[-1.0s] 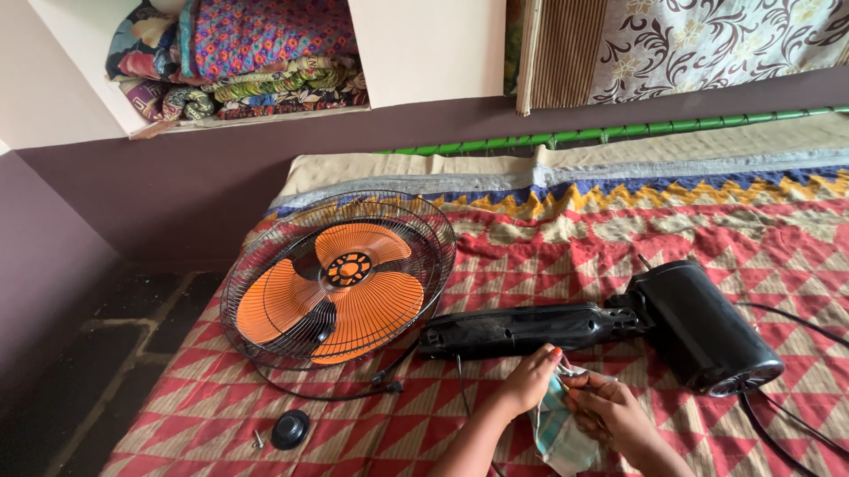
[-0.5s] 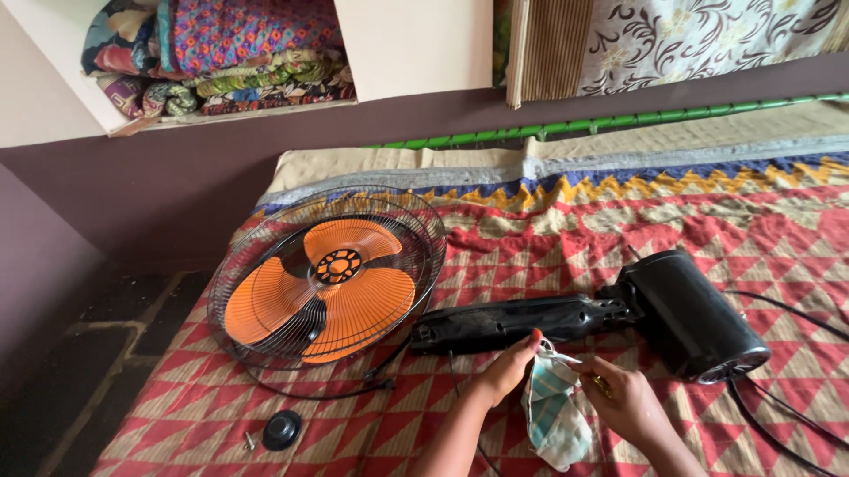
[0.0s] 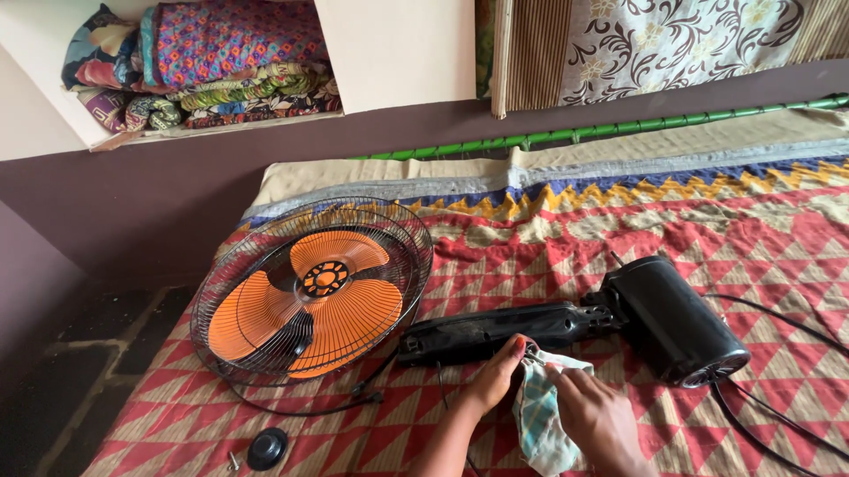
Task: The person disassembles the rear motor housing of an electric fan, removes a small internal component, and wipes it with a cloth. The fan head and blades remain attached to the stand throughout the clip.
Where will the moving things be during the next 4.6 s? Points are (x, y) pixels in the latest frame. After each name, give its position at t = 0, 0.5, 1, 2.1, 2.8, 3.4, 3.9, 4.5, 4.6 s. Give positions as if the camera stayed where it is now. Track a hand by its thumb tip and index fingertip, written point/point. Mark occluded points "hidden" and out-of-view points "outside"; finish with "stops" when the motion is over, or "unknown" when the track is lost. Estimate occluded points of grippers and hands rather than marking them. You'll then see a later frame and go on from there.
white and teal checked cloth: (543, 417) (543, 416) (539, 414) (546, 411) (546, 409) (544, 407) (556, 414) (562, 419) (562, 419)
small black round fan component: (529, 350) (531, 346) hidden (543, 342) (545, 345) (547, 347) (548, 351) (568, 357) (566, 355)
yellow-handled screwdriver: (552, 370) (547, 376) hidden (562, 391) (568, 387) (573, 385) (586, 402) (586, 364) (586, 361)
left hand: (520, 337)/(537, 354) (522, 339)/(537, 349) (531, 342)/(539, 339) (535, 342)/(554, 342) (538, 341)/(543, 340) (533, 334)/(552, 350) (529, 328)/(559, 348) (554, 344)/(580, 353) (551, 343)/(579, 351)
right hand: (562, 392)/(550, 366) (552, 385)/(543, 372) (560, 382)/(556, 356) (565, 380)/(556, 378) (555, 381)/(553, 365) (569, 382)/(558, 376) (590, 389)/(582, 387) (589, 393)/(570, 356) (585, 388)/(571, 357)

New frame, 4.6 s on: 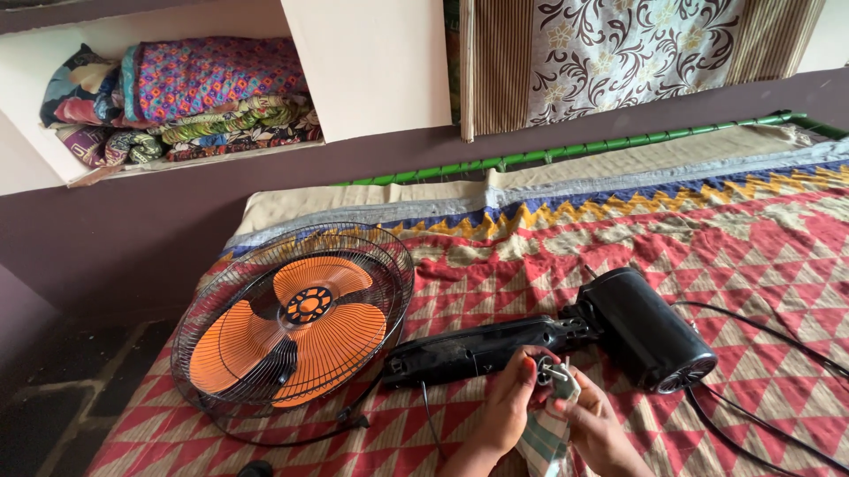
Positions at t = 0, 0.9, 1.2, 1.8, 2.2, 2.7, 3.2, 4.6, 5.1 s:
white and teal checked cloth: (547, 435) (541, 426) (543, 422) (538, 429) (523, 420) (520, 412) (510, 409) (509, 417) (513, 427)
small black round fan component: (544, 370) (514, 361) (512, 362) hidden hidden hidden (484, 353) hidden hidden
yellow-handled screwdriver: (566, 375) (560, 372) (575, 370) (570, 380) (542, 387) (531, 384) (533, 388) (528, 388) (548, 395)
left hand: (528, 358)/(556, 365) (486, 344)/(530, 364) (484, 341)/(527, 370) (529, 358)/(515, 388) (499, 344)/(508, 382) (484, 343)/(512, 358) (450, 337)/(499, 360) (506, 345)/(500, 378) (510, 346)/(514, 358)
right hand: (566, 402)/(552, 372) (560, 390)/(562, 389) (566, 377)/(557, 380) (552, 384)/(544, 379) (536, 398)/(525, 378) (537, 395)/(525, 369) (538, 406)/(533, 383) stops

